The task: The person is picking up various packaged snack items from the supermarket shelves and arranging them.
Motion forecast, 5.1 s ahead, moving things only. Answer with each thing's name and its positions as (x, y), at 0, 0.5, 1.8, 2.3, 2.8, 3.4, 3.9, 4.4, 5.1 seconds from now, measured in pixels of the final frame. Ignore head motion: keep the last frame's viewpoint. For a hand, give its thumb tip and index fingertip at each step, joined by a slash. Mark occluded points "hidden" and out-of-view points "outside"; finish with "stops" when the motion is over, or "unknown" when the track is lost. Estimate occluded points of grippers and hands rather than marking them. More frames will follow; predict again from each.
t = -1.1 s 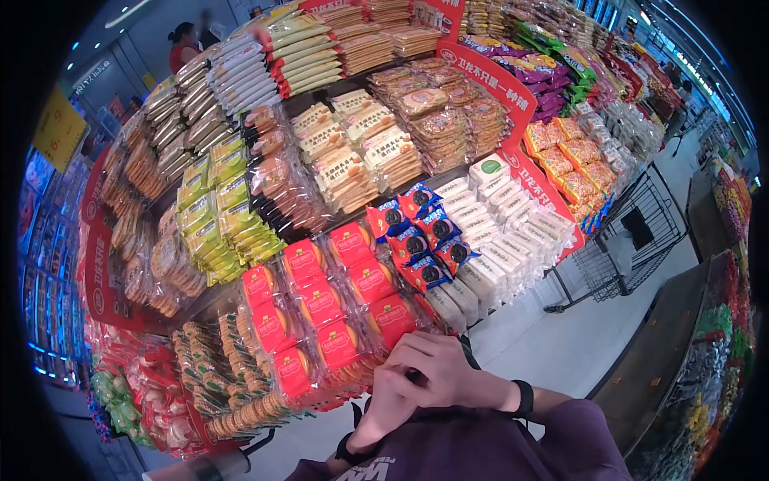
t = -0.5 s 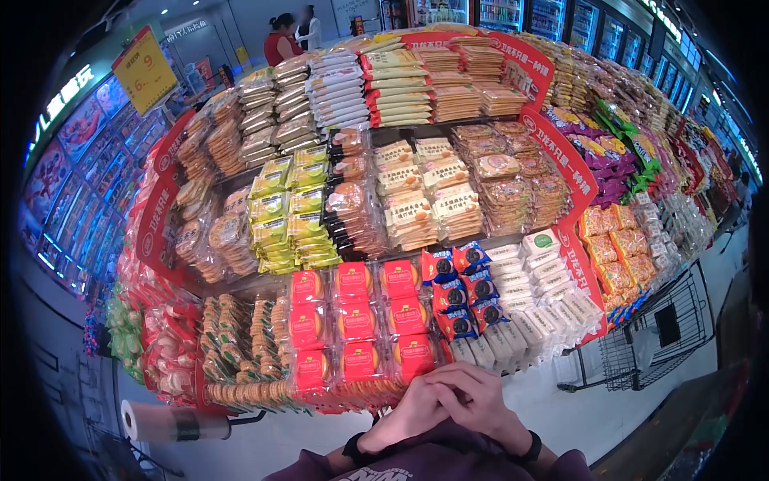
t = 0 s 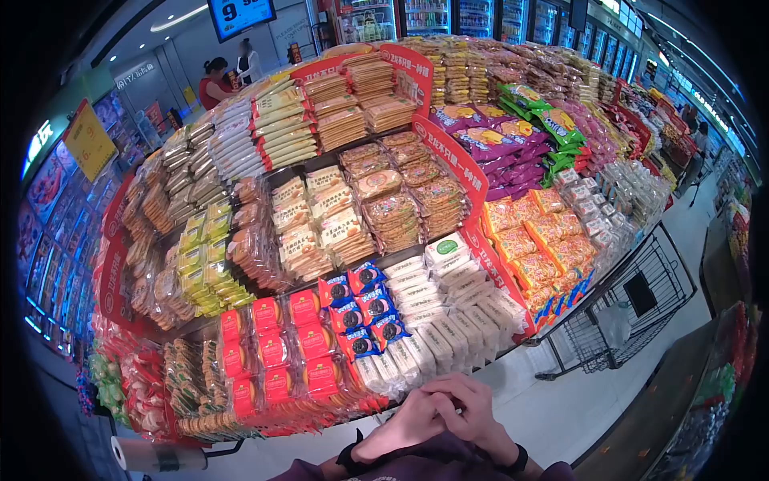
black wire shopping cart: (625, 307) (625, 307) (625, 307) (625, 307) (625, 307) (625, 307) (633, 302) (636, 300) (672, 269)
left hand: (453, 415)/(461, 406) (509, 414)/(521, 400) (462, 354)/(471, 334) (508, 347)/(513, 336) (577, 351)/(587, 343) (617, 291)/(624, 282) (627, 272)/(631, 263) (615, 247)/(618, 235) (611, 246)/(615, 238)
right hand: (434, 396)/(429, 388) (510, 387)/(505, 380) (502, 334)/(503, 322) (522, 375)/(531, 350) (575, 369)/(583, 348) (601, 344)/(614, 324) (598, 353)/(601, 339) (608, 347)/(605, 340) (646, 253)/(644, 250)

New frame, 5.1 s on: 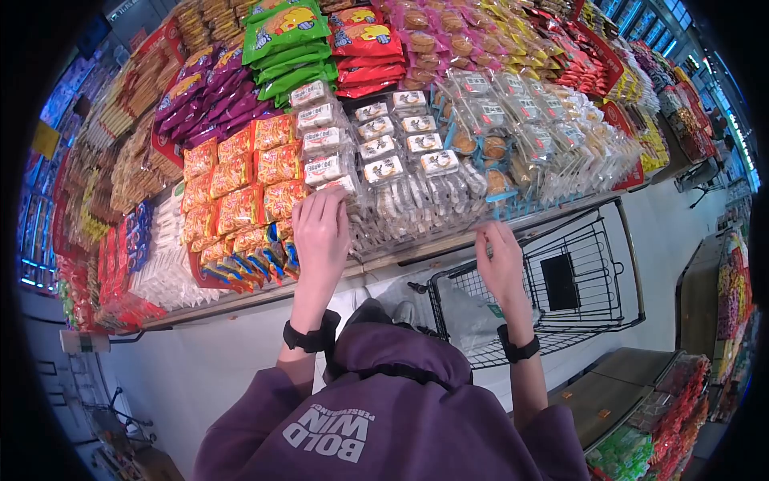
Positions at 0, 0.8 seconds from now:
right hand: (482, 236)/(478, 230) (422, 166)/(427, 150)

